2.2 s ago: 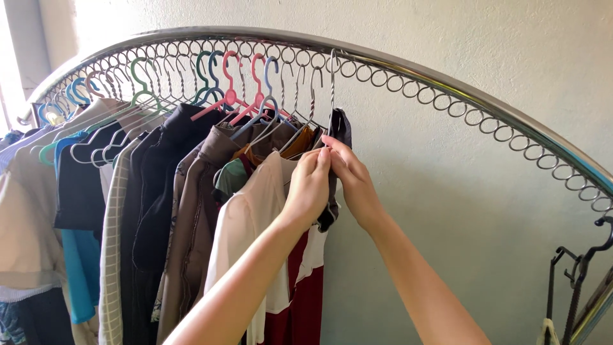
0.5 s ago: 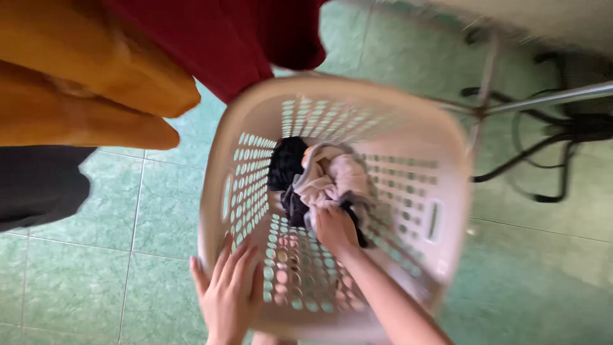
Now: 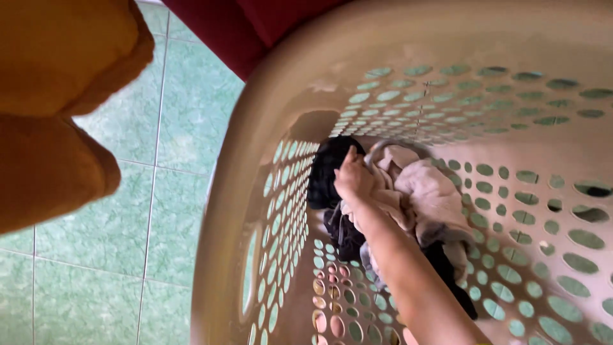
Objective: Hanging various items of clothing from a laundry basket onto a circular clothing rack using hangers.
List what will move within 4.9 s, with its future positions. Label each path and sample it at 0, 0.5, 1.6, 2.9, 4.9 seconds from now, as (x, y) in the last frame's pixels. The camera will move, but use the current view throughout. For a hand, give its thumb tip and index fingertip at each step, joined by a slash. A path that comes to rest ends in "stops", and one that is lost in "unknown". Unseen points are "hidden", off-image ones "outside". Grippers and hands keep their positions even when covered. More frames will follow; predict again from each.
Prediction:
black underwear: (330, 171) (348, 169) hidden hidden hidden
right hand: (338, 171)/(354, 145) (360, 183)/(376, 160) unknown

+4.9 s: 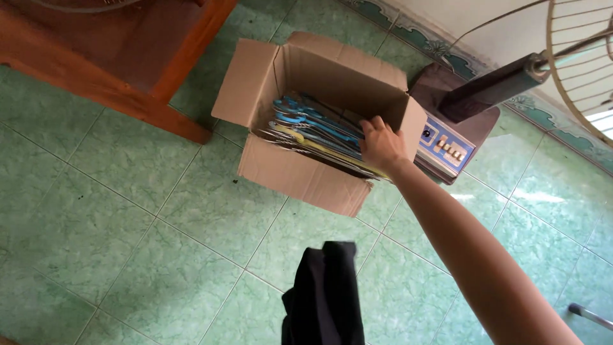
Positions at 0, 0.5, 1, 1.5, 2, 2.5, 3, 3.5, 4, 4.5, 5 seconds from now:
blue plastic hanger: (321, 120) (370, 93) hidden hidden hidden hidden hidden hidden hidden hidden hidden
right hand: (362, 141)/(359, 125) (438, 147)/(439, 158) unknown

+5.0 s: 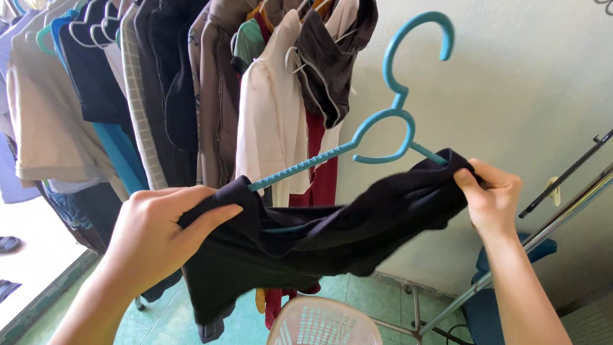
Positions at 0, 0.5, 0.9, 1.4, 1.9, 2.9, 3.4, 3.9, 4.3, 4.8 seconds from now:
black underwear: (321, 240) (308, 244) (305, 227) (327, 229) (320, 229) (334, 228) (307, 229) (327, 239) (341, 246) (306, 274)
blue plastic hanger: (378, 144) (355, 132) (355, 125) (364, 126) (357, 125) (366, 124) (329, 138) (355, 154) (380, 159) (418, 143)
cream clothespin: (554, 191) (554, 191) (554, 191) (554, 191) (554, 191) (542, 179) (540, 177) (527, 201) (454, 304) (320, 210)
left hand: (229, 212)/(218, 199) (199, 206)/(191, 198) (208, 206)/(196, 212) (212, 233)/(202, 222) (241, 201)/(230, 192) (231, 197)/(223, 179) (199, 212)/(187, 206) (224, 227)/(219, 212) (245, 232)/(242, 214) (259, 243)/(262, 223)
right hand: (461, 168)/(463, 165) (503, 159)/(480, 132) (457, 140)/(432, 137) (466, 127)/(465, 135) (460, 141)/(459, 144) (581, 172)/(576, 155) (554, 183)/(516, 178) (534, 206)/(531, 201) (487, 284)/(473, 279) (331, 230)/(343, 196)

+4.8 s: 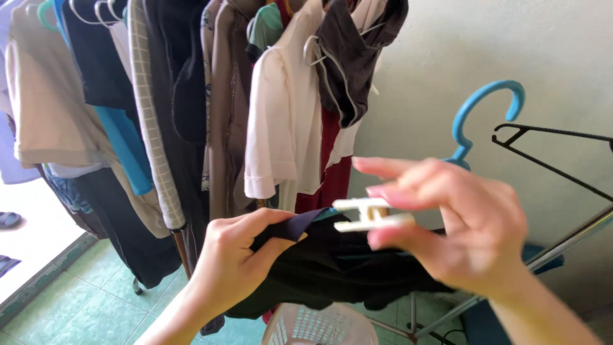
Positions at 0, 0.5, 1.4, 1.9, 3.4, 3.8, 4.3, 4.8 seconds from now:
black underwear: (330, 273) (320, 275) (375, 120) (367, 50) hidden hidden hidden hidden
blue plastic hanger: (460, 153) (424, 167) outside outside hidden hidden hidden hidden
cream clothespin: (372, 215) (324, 206) (380, 71) (374, 7) hidden hidden hidden hidden
white and orange printed towel: hidden hidden hidden hidden (329, 318) (329, 318) (329, 318) (325, 302)
left hand: (285, 238)/(290, 217) (282, 232)/(279, 216) (346, 140)/(340, 117) (353, 70)/(347, 56) outside outside (312, 336)/(310, 332) (302, 323)/(301, 317)
right hand: (374, 234)/(389, 201) (358, 249)/(385, 163) (390, 30)/(378, 47) outside outside outside (322, 331)/(326, 329) (316, 335)/(323, 317)

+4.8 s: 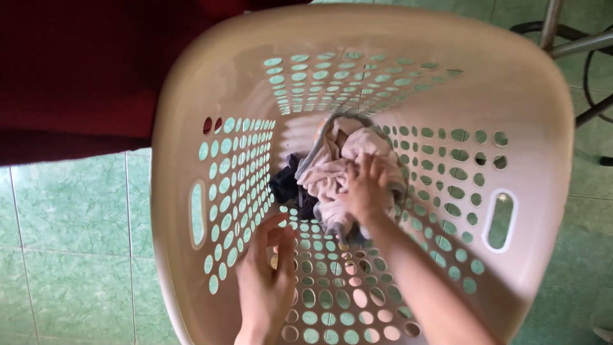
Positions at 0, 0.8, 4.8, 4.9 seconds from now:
left hand: (286, 235)/(280, 215) outside/(359, 301) unknown
right hand: (335, 194)/(344, 156) outside/(467, 328) unknown

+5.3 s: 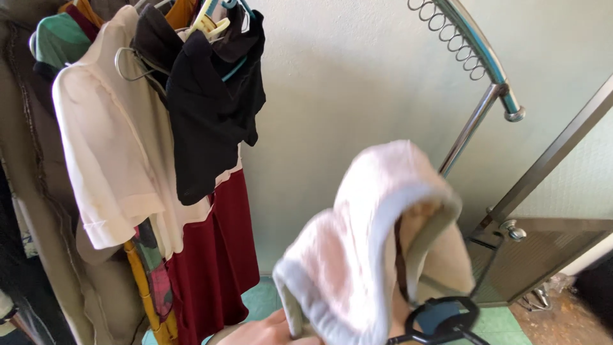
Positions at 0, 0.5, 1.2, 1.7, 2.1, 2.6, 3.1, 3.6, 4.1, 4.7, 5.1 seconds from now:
white and orange printed towel: (374, 244) (368, 266) (327, 292) (364, 299) (345, 268) (396, 224) (391, 270) (405, 234) (395, 222) (397, 230) (379, 243)
black plastic hanger: (441, 319) (451, 287) (362, 216) (358, 209) (365, 170) (406, 121) (424, 175) (430, 118) (430, 128) (427, 153) (416, 153)
left hand: (307, 340)/(318, 320) (339, 335)/(340, 318) (296, 291)/(301, 311) (302, 289)/(302, 310) (309, 238)/(300, 264) (364, 186)/(361, 219) (352, 209)/(332, 212) (362, 176)/(366, 186) (360, 191)/(365, 203) (360, 218)/(365, 226) (322, 219)/(338, 232)
right hand: (320, 167)/(338, 152) (298, 198)/(312, 201) (405, 237)/(403, 233) (398, 197)/(416, 208) (426, 202)/(434, 195) (312, 280)/(285, 275) (352, 256)/(346, 251) (325, 330)/(324, 338) (340, 341)/(352, 328) (348, 250)/(346, 228) (484, 206)/(479, 200)

